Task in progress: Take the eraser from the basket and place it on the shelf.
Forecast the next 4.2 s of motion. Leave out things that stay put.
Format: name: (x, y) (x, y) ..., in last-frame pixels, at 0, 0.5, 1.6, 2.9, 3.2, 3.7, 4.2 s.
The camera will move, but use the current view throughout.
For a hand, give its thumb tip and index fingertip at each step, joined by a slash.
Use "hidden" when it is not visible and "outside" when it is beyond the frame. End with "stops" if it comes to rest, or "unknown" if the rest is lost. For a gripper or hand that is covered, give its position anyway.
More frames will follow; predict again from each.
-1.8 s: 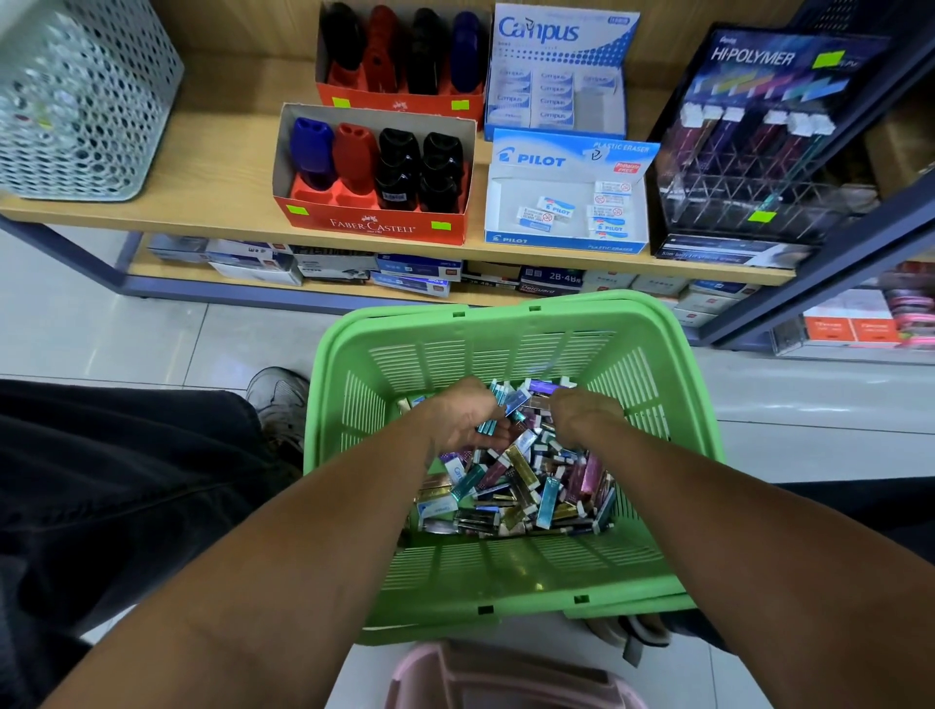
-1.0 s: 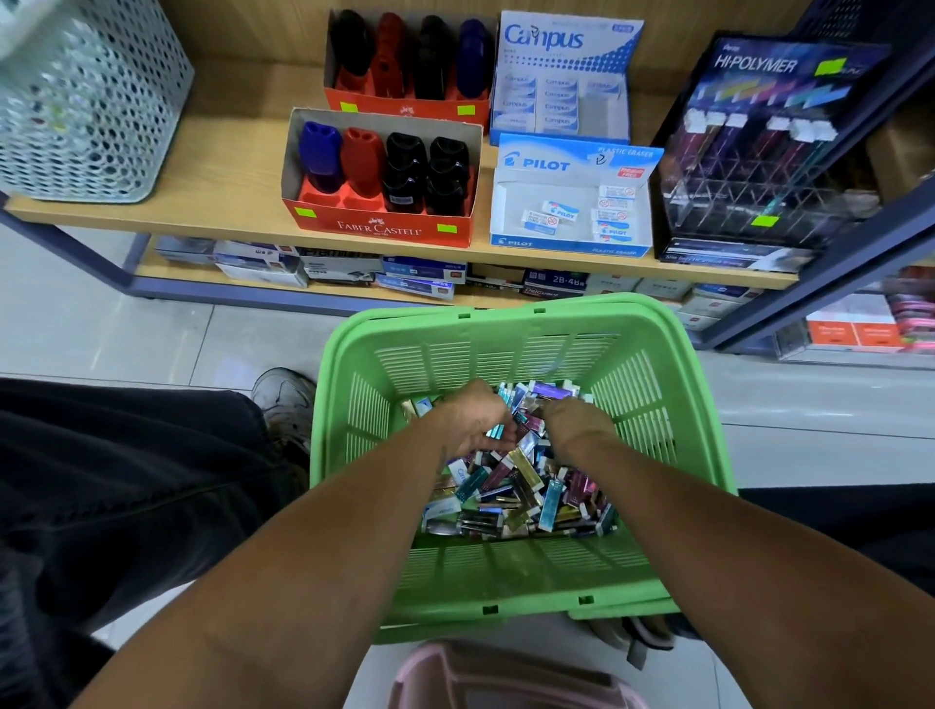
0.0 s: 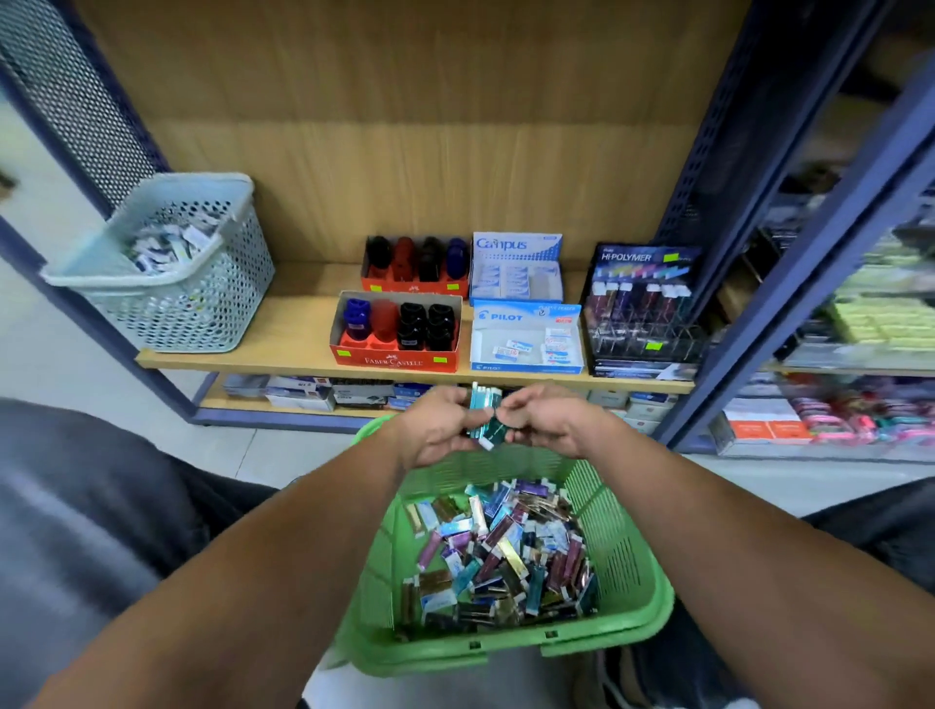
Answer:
bunch of teal erasers with white ends: (485, 414) (480, 335) (575, 314) (638, 277) (628, 293) (619, 303) (619, 305)
left hand: (492, 415)/(487, 408) (498, 345)/(507, 331) (585, 330)/(595, 322) (576, 269)/(587, 275) (578, 298)/(588, 297) (581, 316)/(590, 310) (589, 330)/(606, 313)
right hand: (500, 419)/(498, 411) (508, 343)/(510, 344) (568, 299)/(565, 288) (639, 279)/(643, 260) (636, 298)/(631, 271) (627, 306)/(616, 282) (626, 304)/(613, 279)

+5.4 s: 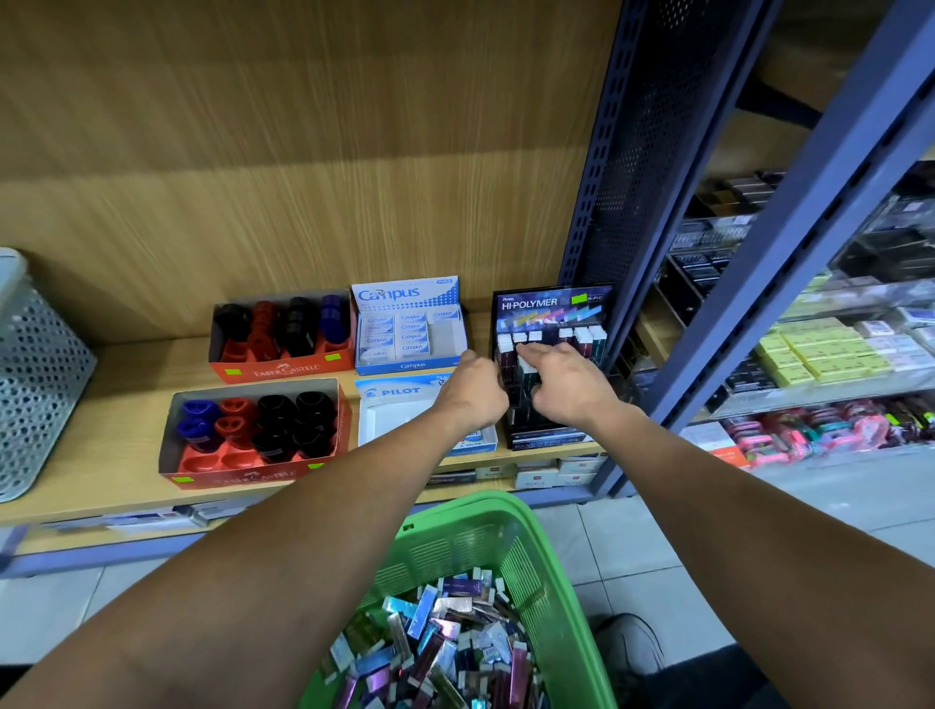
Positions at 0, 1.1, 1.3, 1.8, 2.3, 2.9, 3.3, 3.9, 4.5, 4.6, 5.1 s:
bunch of brown erasers with white ends: hidden hidden hidden hidden (429, 593) (399, 613) (394, 624) (404, 626) (419, 616) (418, 611) (412, 606)
left hand: (482, 392)/(492, 385) (373, 632)/(383, 621) (383, 635)/(395, 621) (403, 630)/(414, 627) (430, 627)/(425, 604) (399, 610)/(392, 604) (404, 620)/(407, 616) (412, 635)/(420, 610) (424, 647)/(432, 600) (427, 648)/(435, 598) (418, 646)/(424, 594)
right hand: (544, 390)/(523, 341) (459, 614)/(447, 602) (488, 609)/(477, 590) (469, 615)/(459, 602) (430, 626)/(434, 609) (409, 636)/(402, 622) (489, 599)/(478, 586) (452, 600)/(438, 591) (429, 603)/(419, 585) (429, 607)/(421, 584) (438, 591)/(426, 583)

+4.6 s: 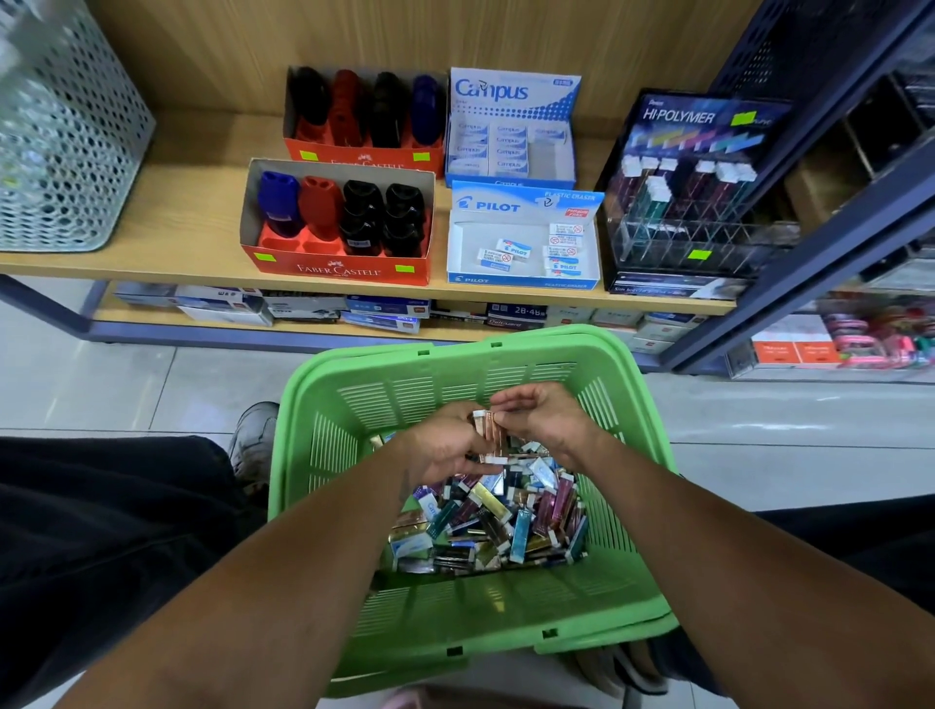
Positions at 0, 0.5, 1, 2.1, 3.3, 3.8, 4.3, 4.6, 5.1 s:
bunch of brown erasers with white ends: (488, 428) (482, 423) (483, 430) (477, 424) (530, 316) (645, 197) (678, 144) (669, 159) (659, 162)
left hand: (496, 458)/(502, 421) (486, 456)/(493, 416) (481, 457)/(486, 422) (501, 436)/(481, 411) (516, 300)/(538, 320) (611, 175)/(633, 203) (659, 192)/(655, 160) (663, 192)/(649, 176) (661, 192)/(647, 175)
right hand: (500, 426)/(492, 406) (508, 415)/(499, 405) (508, 432)/(496, 419) (497, 439)/(492, 428) (535, 315)/(520, 281) (657, 190)/(661, 172) (695, 142)/(693, 120) (678, 164)/(676, 141) (668, 161)/(659, 140)

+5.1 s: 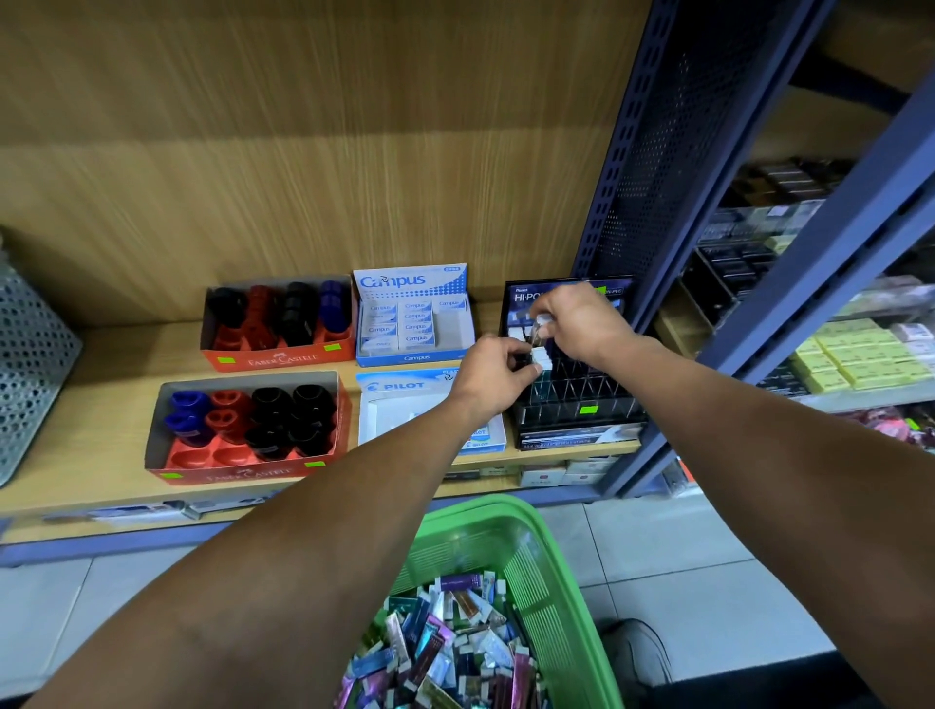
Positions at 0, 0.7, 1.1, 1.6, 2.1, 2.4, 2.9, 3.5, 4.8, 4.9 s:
bunch of pink erasers with white ends: hidden hidden hidden hidden hidden hidden hidden (396, 621) (381, 629) (403, 643)
left hand: (539, 362)/(528, 345) (522, 381)/(533, 378) (506, 368)/(524, 364) (490, 362)/(505, 353) (434, 494)/(455, 498) (404, 627)/(417, 618) (375, 675)/(381, 661) (403, 639)/(400, 641) (377, 640)/(387, 622) (393, 638)/(402, 635)
right hand: (543, 331)/(533, 313) (542, 335)/(531, 314) (537, 341)/(523, 318) (570, 350)/(537, 331) (485, 500)/(467, 498) (470, 615)/(457, 609) (444, 657)/(424, 644) (408, 662)/(412, 641) (427, 631)/(410, 628) (422, 648)/(409, 634)

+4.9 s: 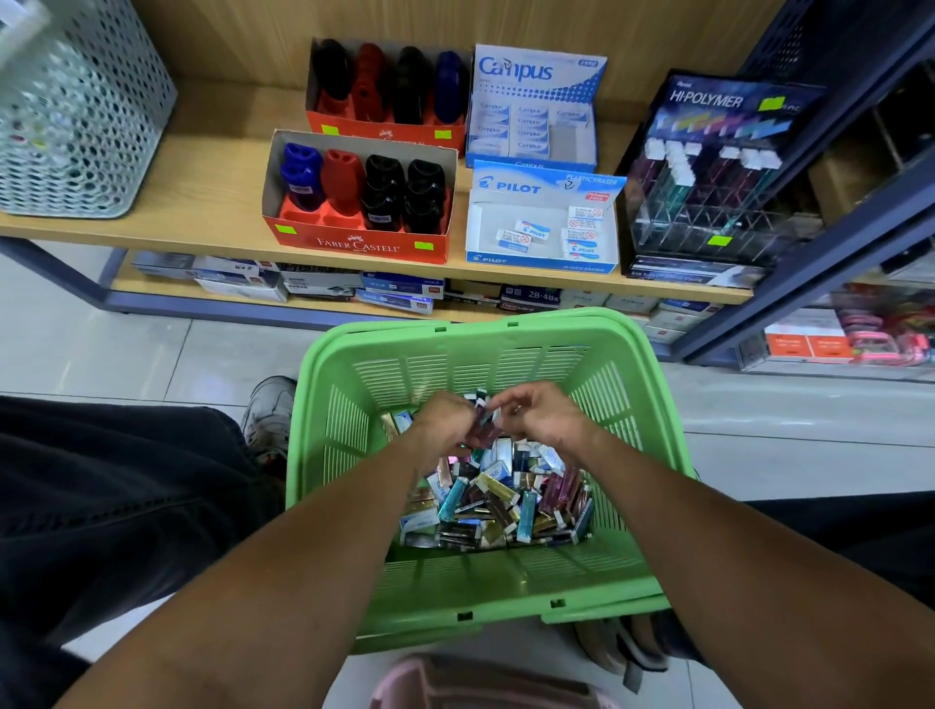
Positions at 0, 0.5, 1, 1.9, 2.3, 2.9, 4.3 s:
bunch of pink erasers with white ends: (481, 425) (519, 439) (511, 435) (499, 428) (498, 406) (497, 362) (562, 263)
left hand: (470, 422)/(479, 422) (513, 445)/(520, 455) (509, 487)/(508, 490) (493, 458)/(483, 442) (488, 459)/(489, 450) (501, 371)/(503, 377) (544, 243)/(564, 262)
right hand: (500, 431)/(489, 418) (544, 439)/(535, 430) (560, 484)/(545, 479) (562, 450)/(542, 438) (550, 455)/(542, 452) (545, 358)/(546, 350) (580, 274)/(576, 266)

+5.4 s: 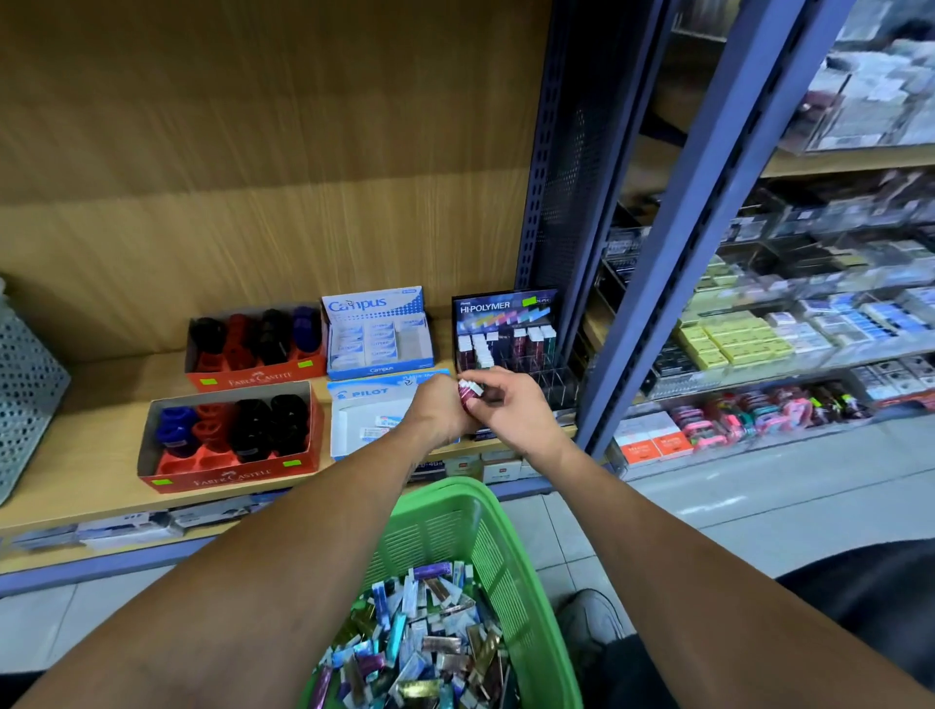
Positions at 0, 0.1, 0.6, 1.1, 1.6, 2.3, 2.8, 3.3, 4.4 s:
bunch of pink erasers with white ends: (469, 392) (474, 393) (537, 334) (527, 337) (525, 341) (523, 340) (521, 348) stops
left hand: (475, 409)/(474, 414) (475, 414)/(472, 419) (469, 369)/(476, 340) (484, 365)/(499, 332) (501, 369)/(499, 351) (493, 365)/(500, 341) (424, 423)/(437, 412) (362, 607)/(368, 594) (369, 694)/(377, 676)
right hand: (467, 401)/(459, 379) (471, 403)/(464, 387) (557, 335)/(541, 317) (540, 332)/(523, 319) (537, 330)/(520, 319) (541, 347)/(532, 332) (464, 439)/(450, 434) (419, 600)/(409, 593) (426, 658)/(411, 647)

